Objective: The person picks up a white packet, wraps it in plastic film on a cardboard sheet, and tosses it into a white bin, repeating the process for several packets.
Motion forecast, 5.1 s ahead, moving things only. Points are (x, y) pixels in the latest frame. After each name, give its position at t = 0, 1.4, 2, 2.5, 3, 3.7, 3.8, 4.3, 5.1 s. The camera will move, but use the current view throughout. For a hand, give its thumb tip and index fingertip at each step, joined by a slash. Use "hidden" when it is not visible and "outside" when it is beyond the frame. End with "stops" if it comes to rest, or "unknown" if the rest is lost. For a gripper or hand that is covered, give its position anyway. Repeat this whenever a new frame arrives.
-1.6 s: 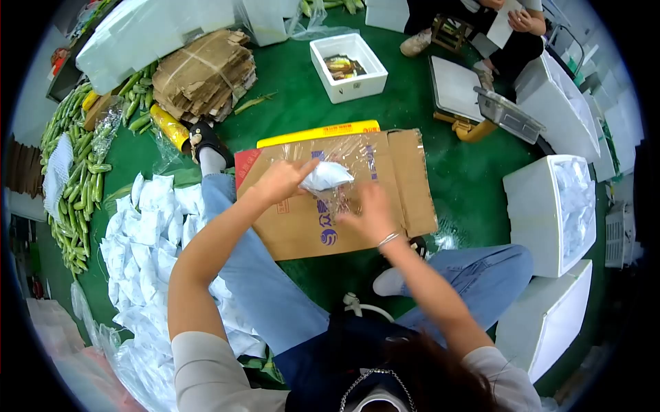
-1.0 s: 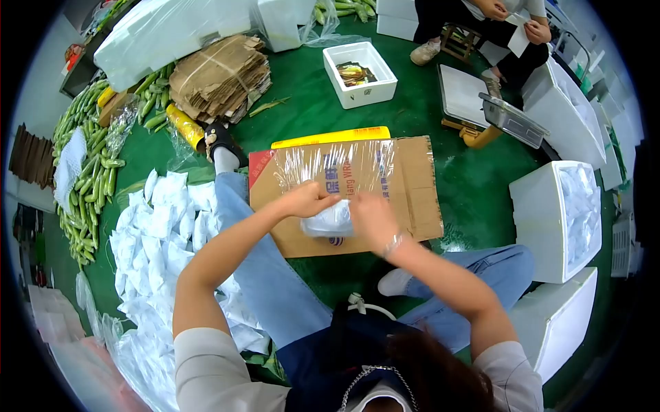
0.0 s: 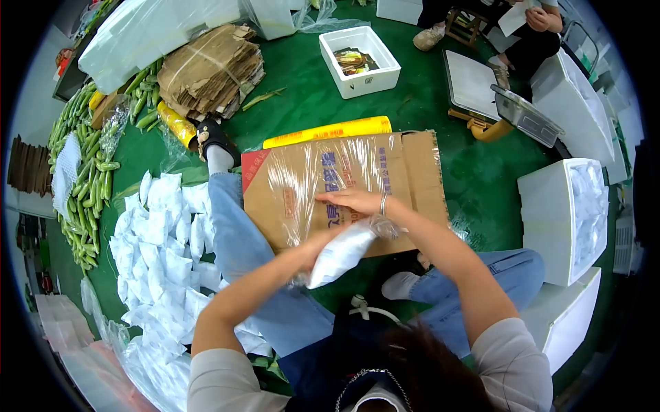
white packet: (340, 255) (508, 272) hidden hidden hidden hidden hidden hidden hidden
white packet: hidden hidden hidden (197, 285) (220, 272) (343, 178) (339, 177) (320, 197) (347, 192)
clear plastic film: (328, 183) (343, 180) (343, 180) (343, 180) (343, 180) (343, 180) (330, 178) (334, 168) (337, 167)
left hand: (351, 230)/(357, 244) (515, 271)/(523, 247) (314, 223)/(315, 227) (193, 298)/(180, 291) (234, 284)/(213, 264) (339, 199)/(328, 168) (315, 214)/(289, 199) (304, 204)/(307, 198) (326, 211)/(335, 180)
right hand: (327, 197)/(320, 201) (536, 249)/(531, 245) (570, 244)/(563, 243) (394, 237)/(389, 231) (357, 261)/(357, 252) (361, 204)/(359, 158) (358, 204)/(358, 158) (342, 220)/(335, 178) (405, 179)/(404, 176)

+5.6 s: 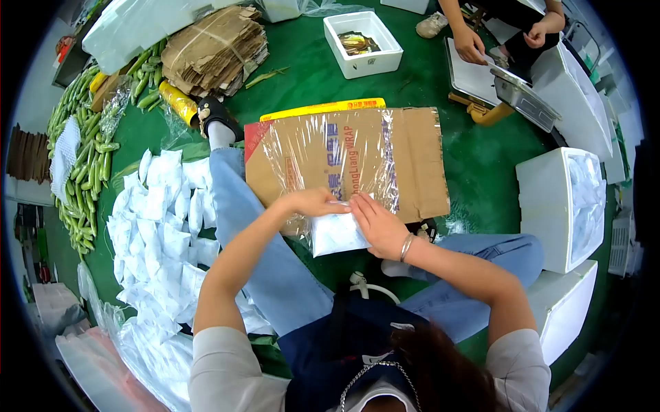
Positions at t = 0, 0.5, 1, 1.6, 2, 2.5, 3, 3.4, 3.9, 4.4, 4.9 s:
white packet: (338, 233) (342, 198) (342, 305) (387, 257) (435, 307) (572, 246) hidden hidden hidden hidden hidden
white packet: hidden hidden hidden hidden hidden hidden hidden hidden (219, 312) (199, 285) (340, 162)
clear plastic film: (332, 165) (327, 146) (337, 152) stops
left hand: (348, 210)/(338, 208) (356, 177)/(339, 176) (370, 272)/(372, 300) (378, 242)/(389, 237) (437, 280)/(432, 275) (544, 208)/(544, 196) (339, 191)/(334, 188) (233, 213)/(232, 223) (225, 325)/(205, 314) (204, 302)/(185, 277) (325, 186)/(314, 159)
right hand: (368, 236)/(354, 201) (323, 152)/(319, 166) (342, 210)/(331, 205) (374, 294)/(384, 263) (446, 329)/(460, 298) (576, 272)/(570, 255) (605, 214)/(599, 205) (566, 219)/(561, 218) (363, 241)/(360, 239) (389, 275)/(388, 267) (339, 199)/(354, 139)

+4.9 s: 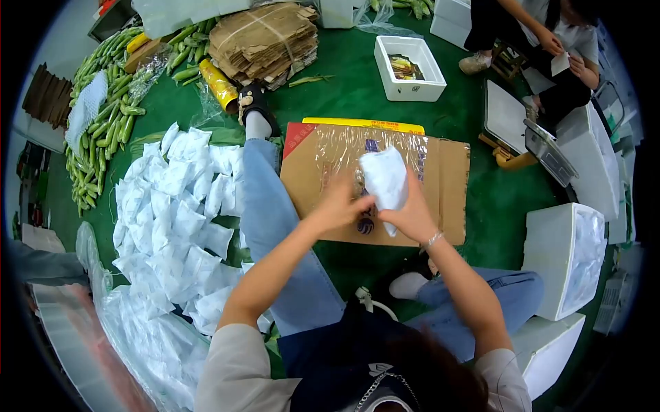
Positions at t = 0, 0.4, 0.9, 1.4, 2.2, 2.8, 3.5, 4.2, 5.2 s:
white packet: (385, 180) (362, 175) (375, 171) (391, 189) (372, 201) (370, 306) (363, 346) (415, 259) (542, 280)
clear plastic film: (366, 158) (366, 158) (370, 149) (371, 156) (366, 158) (370, 183) (373, 181) stops
left hand: (367, 200)/(358, 172) (316, 194)/(312, 204) (353, 180)/(376, 160) (377, 201)/(380, 184) (382, 201)/(365, 185) (379, 282)/(372, 296) (377, 327)/(377, 340) (389, 246)/(386, 229) (560, 281)/(570, 272)
right hand: (378, 214)/(401, 161) (377, 202)/(378, 155) (379, 195)/(378, 164) (418, 163)/(417, 158) (369, 169)/(361, 183) (360, 226)/(351, 212) (365, 249)/(356, 239) (418, 295)/(465, 256) (561, 294)/(555, 288)

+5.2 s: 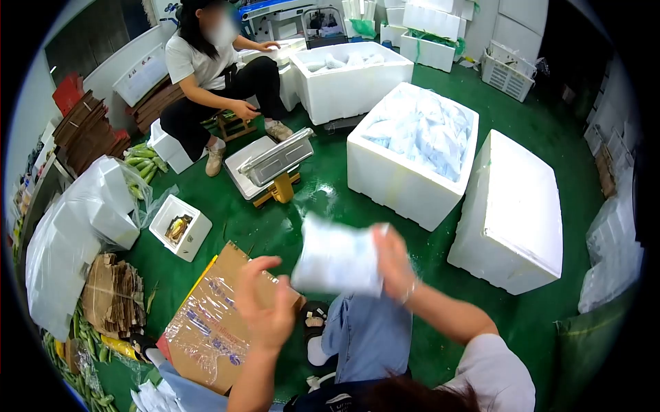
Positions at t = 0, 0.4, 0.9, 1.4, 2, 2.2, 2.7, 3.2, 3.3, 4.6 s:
white packet: (338, 257) (402, 131) hidden hidden hidden hidden hidden hidden hidden hidden
white packet: hidden hidden hidden outside outside outside outside (187, 340) (197, 343) (211, 344)
left hand: (283, 283)/(275, 268) (228, 380)/(221, 377) outside outside outside outside outside (196, 371)/(190, 375) (213, 374)/(210, 380) (214, 357)/(202, 338)
right hand: (375, 231)/(366, 235) (390, 132)/(398, 125) (322, 208)/(311, 194) unknown

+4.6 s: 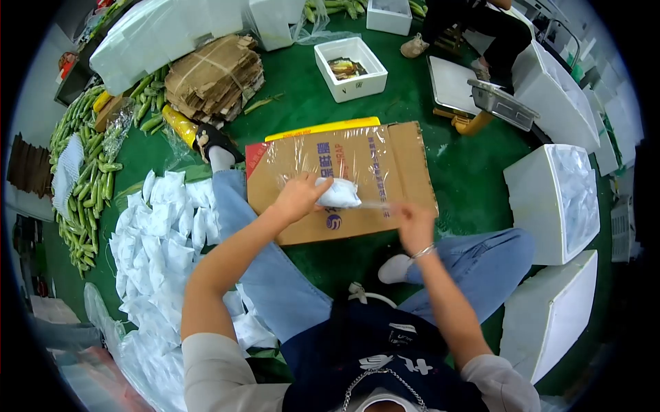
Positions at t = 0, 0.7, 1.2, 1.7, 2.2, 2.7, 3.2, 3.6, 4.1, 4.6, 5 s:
white packet: (336, 193) (334, 229) (347, 210) (353, 280) (371, 229) (479, 239) (581, 225) hidden hidden hidden hidden
left hand: (322, 206)/(331, 180) (347, 226)/(334, 209) (351, 182)/(344, 187) (366, 265)/(373, 283) (344, 206)/(353, 207) (477, 233)/(467, 231) (459, 188)/(466, 181) (200, 240)/(198, 236) (232, 314)/(232, 315) (247, 310)/(245, 313) (251, 299)/(232, 301)
right hand: (389, 207)/(390, 204) (362, 237)/(348, 206) (326, 173)/(325, 186) (343, 218)/(338, 210) (374, 254)/(389, 218) (495, 215)/(494, 204) (593, 239)/(589, 236) (580, 221)/(590, 227) (565, 221)/(582, 219) (536, 216)/(544, 201) (503, 205)/(498, 196)

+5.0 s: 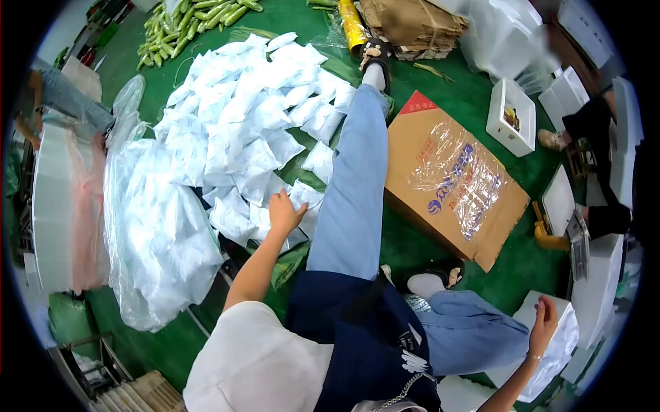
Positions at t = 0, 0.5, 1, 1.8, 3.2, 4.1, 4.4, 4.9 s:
white packet: (304, 201) (325, 197) (371, 188) (461, 181) (479, 186) (457, 188) (474, 188) (482, 194)
clear plastic film: (459, 177) (459, 177) (459, 177) (459, 177) (468, 163) (465, 164) (468, 161) (470, 160)
left hand: (304, 205)/(284, 192) (315, 216)/(311, 205) (364, 174)/(351, 173) (433, 171)/(424, 178) (459, 184)/(454, 166) (456, 190)/(463, 187) (457, 187)/(476, 174) (463, 188)/(476, 175)
right hand: (541, 305)/(543, 297) (475, 290)/(477, 282) (411, 274)/(454, 223) (456, 206)/(480, 176) (491, 241)/(493, 238) (452, 214)/(467, 172) (470, 201)/(479, 182) (481, 220)/(487, 219)

